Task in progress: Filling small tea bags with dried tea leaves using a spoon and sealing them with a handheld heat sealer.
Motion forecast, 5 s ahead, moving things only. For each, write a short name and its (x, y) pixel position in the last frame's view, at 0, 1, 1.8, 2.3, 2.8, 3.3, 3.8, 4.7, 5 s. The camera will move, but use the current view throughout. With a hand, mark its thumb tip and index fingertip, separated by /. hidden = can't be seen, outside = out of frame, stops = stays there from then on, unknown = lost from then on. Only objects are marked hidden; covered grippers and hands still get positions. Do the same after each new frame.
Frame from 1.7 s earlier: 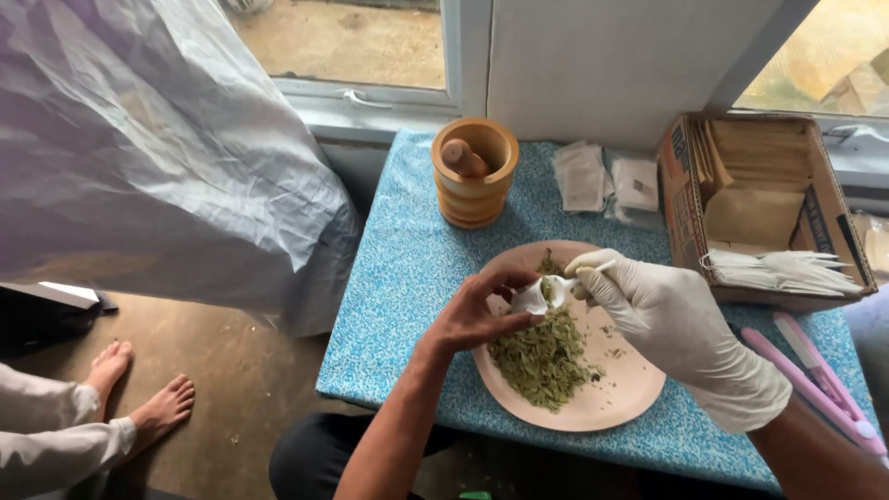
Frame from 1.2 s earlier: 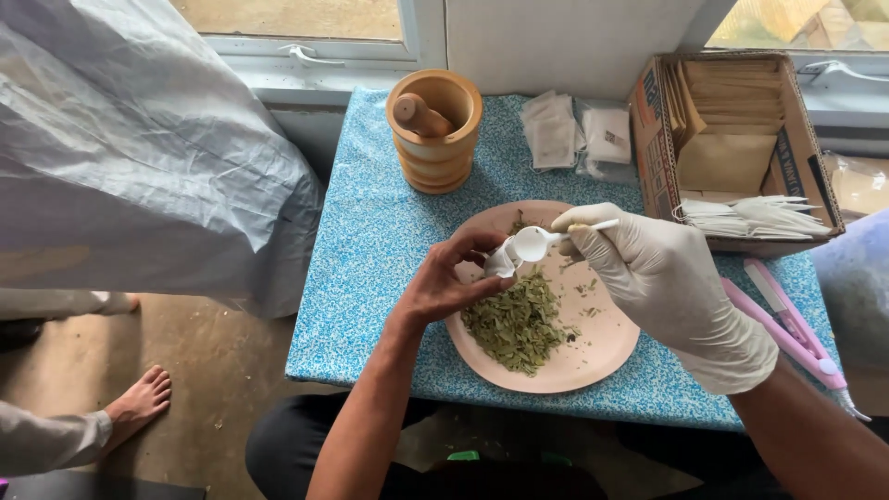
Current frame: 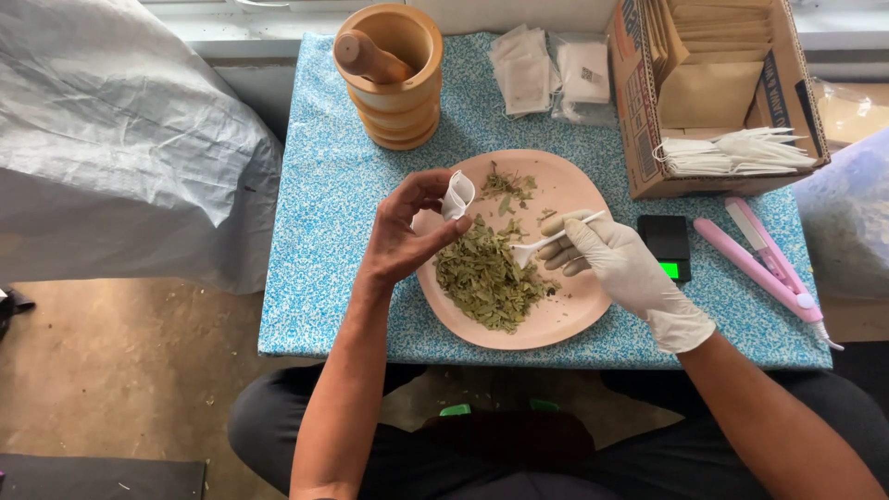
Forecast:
small white tea bag: (457, 197) (472, 217) (469, 212) (472, 217) (472, 218) (476, 225) (473, 222) (474, 219) (471, 213)
white plastic spoon: (553, 239) (573, 224) (548, 231) (546, 235) (561, 221) (565, 189) (546, 185) (555, 177) (576, 181)
left hand: (473, 226)/(458, 177) (484, 245)/(476, 192) (481, 243)/(472, 189) (483, 245)/(475, 192) (484, 247)/(476, 193) (489, 253)/(483, 197) (486, 253)/(478, 182) (488, 246)/(486, 179) (485, 244)/(479, 171)
right hand: (567, 221)/(543, 234) (605, 195)/(579, 212) (567, 207)/(542, 223) (559, 212)/(537, 231) (585, 190)/(561, 209) (597, 151)/(570, 171) (559, 163)/(537, 176) (571, 167)/(546, 164) (596, 164)/(570, 170)

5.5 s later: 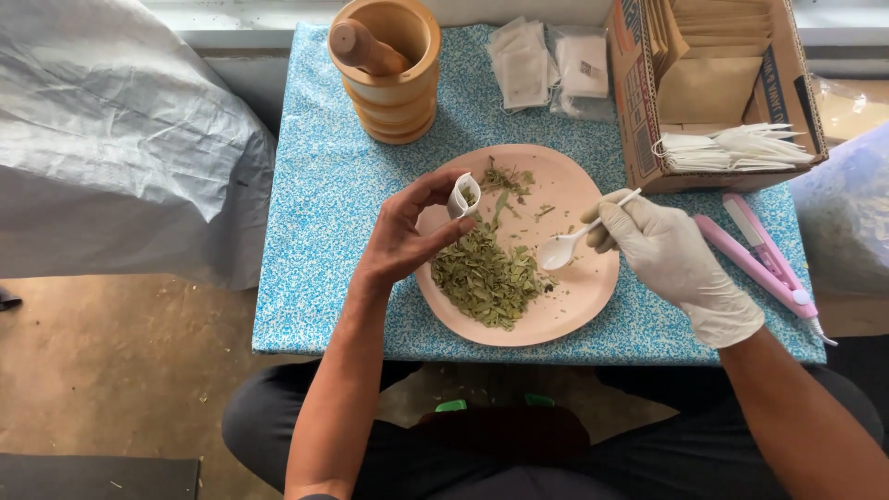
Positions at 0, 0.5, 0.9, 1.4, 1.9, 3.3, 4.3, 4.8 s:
small white tea bag: (464, 197) (466, 197) (468, 206) (450, 203) (453, 205) (471, 214) (443, 190) (506, 197)
white plastic spoon: (586, 229) (570, 230) (578, 217) (575, 219) (577, 222) (526, 190) (551, 272) (558, 272)
left hand: (473, 228)/(466, 174) (474, 229)/(466, 180) (478, 236)/(473, 181) (450, 223)/(464, 174) (446, 218)/(465, 180) (476, 247)/(484, 188) (424, 186)/(458, 152) (481, 205)/(524, 197)
right hand: (602, 205)/(585, 221) (586, 205)/(561, 224) (600, 192)/(574, 209) (601, 197)/(574, 211) (602, 203)/(577, 210) (538, 183)/(524, 177) (561, 298)/(558, 275) (536, 226)/(539, 189)

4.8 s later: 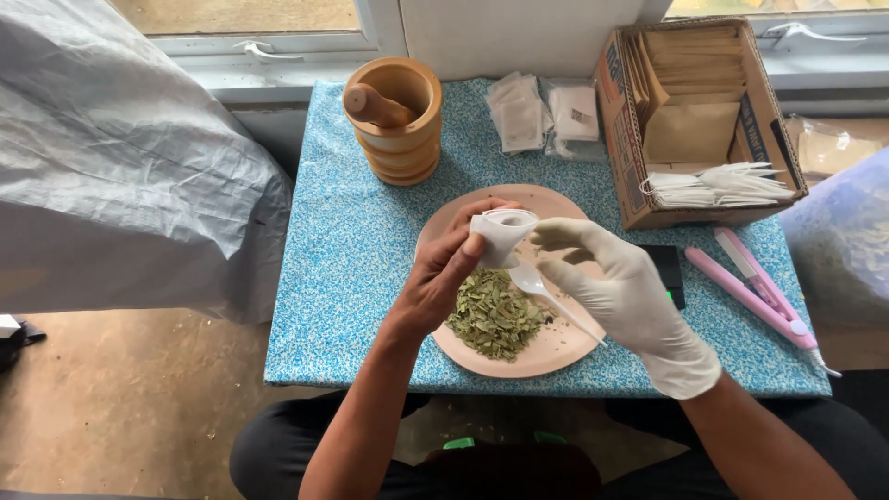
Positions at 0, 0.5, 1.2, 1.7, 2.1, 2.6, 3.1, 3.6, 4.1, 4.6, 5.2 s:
small white tea bag: (501, 235) (515, 234) (515, 225) (524, 240) (548, 290) (672, 249) (671, 258) (518, 305) (426, 228) (460, 192) (435, 197)
left hand: (478, 242)/(518, 234) (502, 257)/(520, 238) (501, 258)/(503, 220) (509, 272)/(510, 228) (519, 298)/(552, 250) (424, 218)/(428, 189) (395, 220)/(404, 204) (531, 320)/(541, 315) (429, 234)/(465, 227) (473, 198)/(487, 198) (459, 203)/(467, 194)
right hand: (531, 260)/(534, 226) (541, 242)/(542, 235) (542, 229)/(540, 216) (563, 230)/(558, 206) (598, 293)/(557, 278) (700, 249)/(703, 244) (702, 251)/(698, 247) (545, 279)/(545, 282) (713, 290)/(692, 274) (722, 293)/(699, 285) (712, 297)/(680, 297)

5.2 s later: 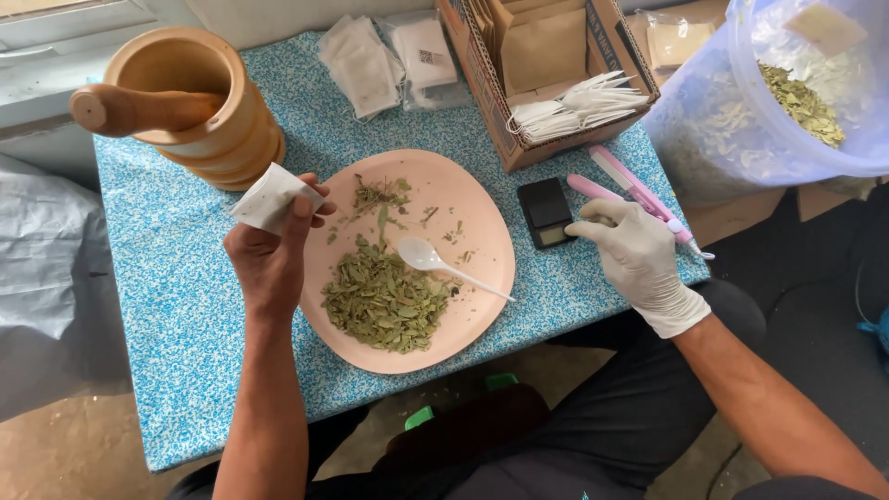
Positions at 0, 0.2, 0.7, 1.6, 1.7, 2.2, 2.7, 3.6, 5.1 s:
small white tea bag: (275, 200) (280, 199) (281, 199) (278, 207) (280, 202) (287, 204) (423, 204) (462, 201) (536, 202)
left hand: (306, 200)/(315, 184) (311, 198)/(319, 181) (300, 201)/(320, 192) (288, 206)/(316, 196) (287, 206)/(314, 192) (293, 207)/(321, 196) (437, 208)/(426, 181) (447, 203)/(440, 196) (273, 258)/(277, 238)
right hand: (597, 221)/(569, 229) (599, 219)/(570, 229) (577, 111)/(561, 93) (523, 119)/(517, 96) (518, 127)/(514, 103) (534, 123)/(526, 90) (529, 185)/(513, 145) (477, 225)/(478, 194) (552, 220)/(561, 198)

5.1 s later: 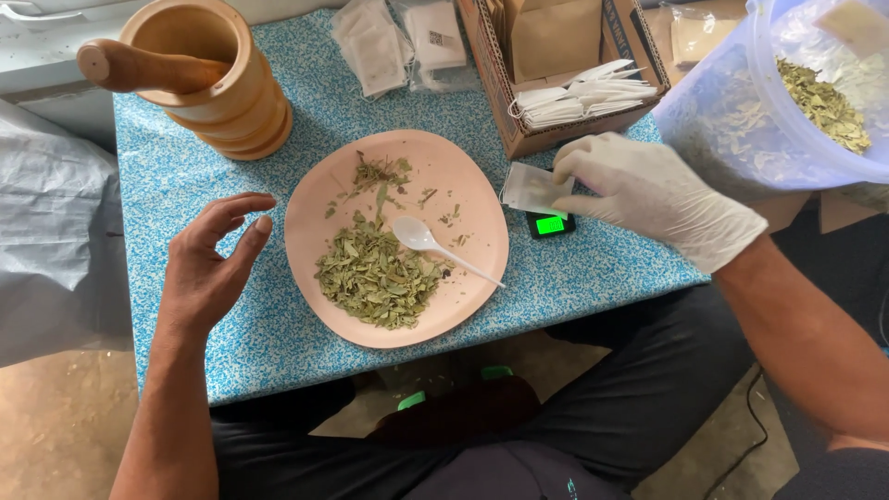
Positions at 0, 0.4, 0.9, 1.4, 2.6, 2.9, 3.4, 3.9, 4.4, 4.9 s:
small white tea bag: (538, 189) (540, 191) (540, 191) (540, 191) (536, 191) (539, 175) (392, 248) (364, 259) (361, 258) (383, 259)
left hand: (270, 222)/(276, 204) (255, 218)/(259, 200) (249, 222)/(254, 203) (245, 222)/(250, 205) (236, 220)/(241, 205) (242, 220)/(246, 202) (394, 273)/(378, 220) (351, 259)/(376, 240) (344, 247)/(384, 267) (371, 248)/(409, 257)
right hand: (551, 207)/(563, 186) (618, 198)/(639, 144) (625, 211)/(658, 146) (621, 173)/(608, 167) (550, 192)/(559, 190) (558, 183)/(558, 178) (398, 273)/(392, 259) (390, 259)/(361, 240) (394, 245)/(378, 239) (401, 265)/(372, 232)

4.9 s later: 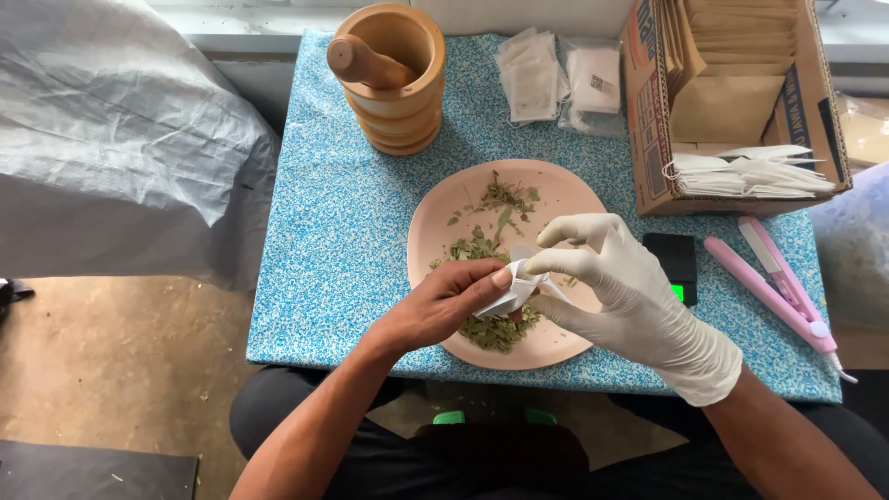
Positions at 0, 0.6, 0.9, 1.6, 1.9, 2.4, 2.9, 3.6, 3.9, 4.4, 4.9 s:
small white tea bag: (514, 287) (516, 259) (485, 228) (480, 248) (485, 253) (488, 264) (489, 262) (486, 271) (488, 271) (494, 260) (490, 254)
white plastic spoon: (557, 292) (557, 292) (557, 292) (591, 230) (594, 236) (593, 239) (582, 252) (552, 272) (543, 275) (547, 266) (541, 264)
left hand: (508, 274)/(536, 292) (518, 281)/(527, 243) (459, 231)/(486, 257) (457, 241)/(489, 232) (463, 240)/(487, 268) (468, 244)/(499, 246) (470, 243)/(496, 267) (465, 270)/(461, 187) (470, 250)/(467, 179) (479, 279)/(469, 186) (470, 250)/(461, 176)
right hand: (528, 297)/(520, 262) (551, 260)/(542, 252) (560, 254)/(568, 232) (597, 242)/(603, 226) (605, 244)/(605, 227) (602, 238)/(605, 225) (594, 254)/(593, 238) (568, 280)/(563, 262) (556, 282)/(548, 269) (560, 276)/(550, 258) (550, 276)/(542, 263)

